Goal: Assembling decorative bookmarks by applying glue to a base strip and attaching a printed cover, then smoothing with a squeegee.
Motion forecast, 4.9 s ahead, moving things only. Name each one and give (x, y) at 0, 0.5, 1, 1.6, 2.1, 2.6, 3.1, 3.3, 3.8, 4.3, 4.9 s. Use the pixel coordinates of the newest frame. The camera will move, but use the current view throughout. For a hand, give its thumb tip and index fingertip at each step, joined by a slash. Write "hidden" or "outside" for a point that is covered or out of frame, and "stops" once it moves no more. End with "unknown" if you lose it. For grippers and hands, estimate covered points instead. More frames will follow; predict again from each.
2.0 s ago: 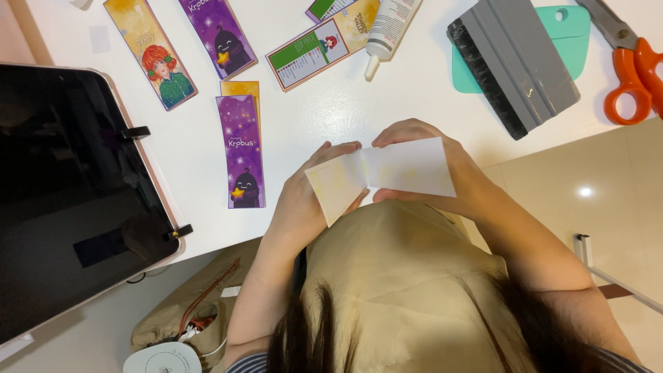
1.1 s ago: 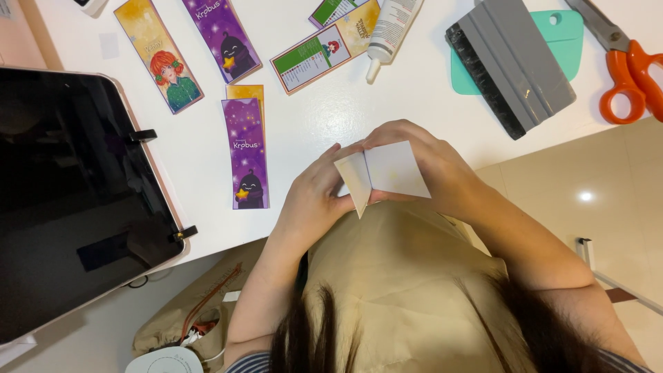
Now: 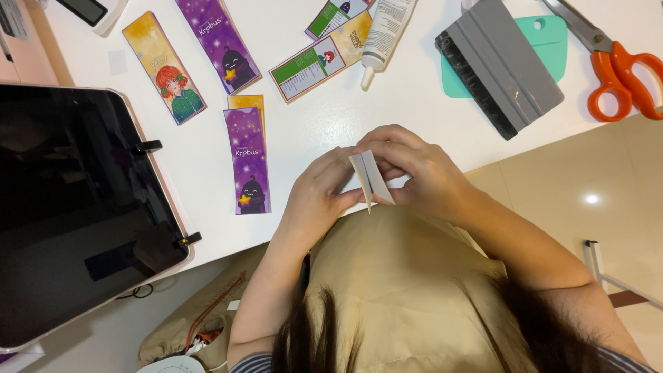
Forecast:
blue Maru character bookmark: (370, 178) (379, 177) (369, 180) (373, 178) (374, 178) (378, 175) (378, 163) (375, 144) (366, 143) stops
left hand: (381, 192)/(367, 149) (378, 194)/(363, 150) (375, 193)/(359, 161) (379, 194)/(364, 159) (378, 196)/(365, 154) (381, 219)/(373, 165) (338, 201)/(375, 189) (336, 180)/(348, 163) (328, 165)/(311, 138) (328, 166)/(320, 148) (320, 163)/(298, 142)
right hand: (357, 191)/(356, 153) (352, 199)/(348, 139) (353, 199)/(346, 156) (355, 204)/(349, 136) (352, 211)/(357, 124) (355, 220)/(360, 129) (424, 107)/(415, 113) (434, 101)/(431, 112) (416, 130)/(412, 112) (410, 129)/(405, 123) (413, 138)/(421, 91)

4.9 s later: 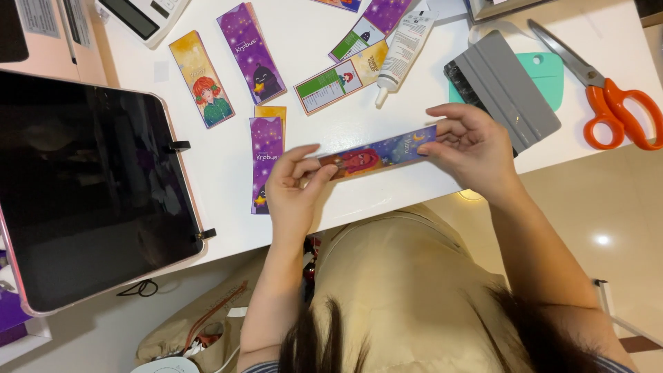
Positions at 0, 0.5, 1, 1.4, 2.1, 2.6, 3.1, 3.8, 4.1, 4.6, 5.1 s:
blue Maru character bookmark: (377, 154) (369, 141) (372, 145) (370, 152) (370, 151) (370, 146) (364, 146) (387, 127) (350, 148) (370, 141) (360, 135)
gray squeegee with black felt edge: (502, 91) (502, 91) (502, 91) (502, 91) (502, 91) (490, 92) (468, 113) (365, 164) (396, 148) (444, 132) (483, 111)
left hand: (334, 168)/(315, 147) (312, 159)/(300, 146) (321, 163)/(306, 150) (329, 177)/(315, 154) (330, 178)/(340, 168) (324, 177)/(334, 164) (319, 179)/(331, 162) (323, 169)/(312, 138) (323, 170)/(327, 144) (324, 170)/(329, 144) (321, 170)/(324, 149)
right hand: (420, 151)/(430, 109) (413, 146)/(431, 119) (413, 149)/(429, 115) (411, 139)/(407, 120) (410, 139)/(404, 132) (481, 112)/(519, 62) (456, 140)/(501, 64) (355, 168)/(348, 140) (385, 155)/(381, 122) (430, 132)/(432, 102) (465, 117)/(470, 83)

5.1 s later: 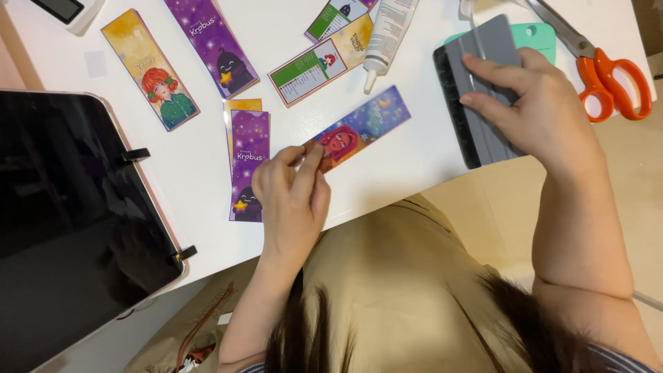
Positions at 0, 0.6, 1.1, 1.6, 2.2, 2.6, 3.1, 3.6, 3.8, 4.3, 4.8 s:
blue Maru character bookmark: (355, 130) (364, 135) (359, 154) (355, 154) (356, 153) (357, 154) (360, 154) (370, 160) (369, 162) (361, 162) (357, 167)
left hand: (315, 172)/(318, 149) (335, 172)/(315, 136) (326, 175)/(310, 156) (316, 175)/(308, 175) (315, 174)/(309, 173) (317, 175)/(310, 174) (315, 178)/(312, 176) (310, 181)/(299, 160) (310, 179)/(292, 153) (302, 178)/(286, 167) (299, 180)/(284, 168)
right hand: (467, 101)/(470, 62) (401, 132)/(385, 97) (399, 139)/(398, 136) (398, 138)/(400, 136) (396, 139)/(398, 134) (398, 138)/(400, 135) (399, 138)/(398, 136) (408, 146)/(409, 119) (408, 148)/(409, 120) (408, 148)/(414, 125) (402, 159)/(412, 135)

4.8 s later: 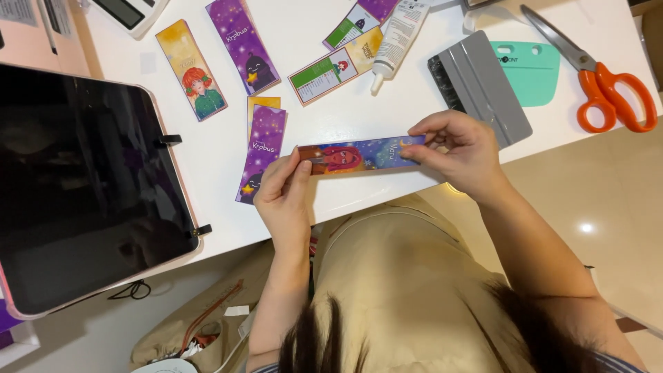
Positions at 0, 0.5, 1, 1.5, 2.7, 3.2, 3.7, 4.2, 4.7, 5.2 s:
blue Maru character bookmark: (360, 155) (364, 152) (342, 170) (349, 180) (394, 172) (383, 171) (363, 145) (361, 136) (347, 143) (353, 148)
gray squeegee with black felt edge: (480, 91) (480, 91) (480, 91) (480, 91) (480, 91) (480, 91) (480, 91) (470, 92) (390, 141) (384, 139)
left hand: (307, 164)/(294, 152) (327, 176)/(295, 140) (363, 199)/(338, 144) (362, 204)/(343, 146) (364, 180)/(371, 159) (351, 180)/(349, 169) (331, 151)/(325, 139) (326, 159)/(323, 148) (366, 205)/(331, 146) (351, 208)/(338, 143)
right hand: (404, 151)/(414, 129) (409, 143)/(415, 125) (392, 173)/(388, 146) (379, 200)/(375, 149) (406, 152)/(404, 139) (427, 136)/(428, 146) (400, 122)/(407, 109) (454, 104)/(506, 51) (381, 157)/(372, 116) (373, 147)/(369, 113)

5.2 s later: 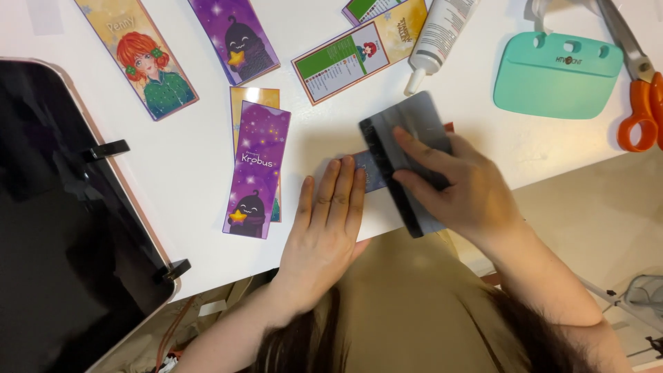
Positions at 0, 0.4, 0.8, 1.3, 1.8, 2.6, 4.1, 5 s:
blue Maru character bookmark: (371, 170) (393, 162) (396, 162) (400, 162) (399, 164) (360, 176) (447, 161) (408, 181)
gray squeegee with black felt edge: (414, 164) (462, 147) (479, 143) (497, 132) (459, 135) (396, 150) (364, 162) (563, 116)
left hand: (363, 236)/(360, 170) (366, 235)/(360, 170) (366, 237)/(359, 170) (366, 236)/(359, 172) (369, 233)/(358, 172) (383, 237)/(343, 173) (371, 256)/(317, 217) (370, 219)/(358, 174)
right hand: (403, 176)/(401, 134) (449, 160)/(454, 116) (466, 155)/(472, 108) (481, 145)/(491, 94) (440, 148)/(450, 99) (383, 166)/(382, 117) (344, 173)/(405, 102) (581, 108)/(624, 68)

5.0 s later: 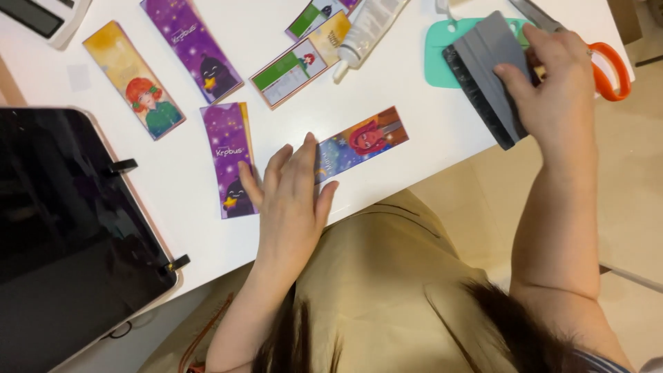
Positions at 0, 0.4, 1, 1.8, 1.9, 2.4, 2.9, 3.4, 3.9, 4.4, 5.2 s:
blue Maru character bookmark: (356, 144) (363, 145) (380, 146) (336, 169) (335, 180) (330, 190) (343, 200) (364, 195) (387, 176) (381, 170) (402, 175)
left hand: (332, 183)/(310, 140) (336, 177)/(319, 126) (322, 167)/(318, 163) (396, 207)/(351, 132) (388, 209)/(350, 144) (381, 214)/(343, 154) (386, 219)/(358, 168) (397, 229)/(380, 153) (317, 177)/(350, 198) (313, 170)/(343, 199) (323, 165)/(330, 203)
right hand: (503, 68)/(524, 28) (403, 141)/(392, 105) (426, 143)/(418, 125) (398, 184)/(406, 186) (401, 189)/(414, 190) (393, 204)/(404, 139) (438, 214)/(400, 118) (415, 160)/(435, 182) (490, 145)/(472, 169) (444, 137)/(463, 164) (486, 116)/(471, 160)

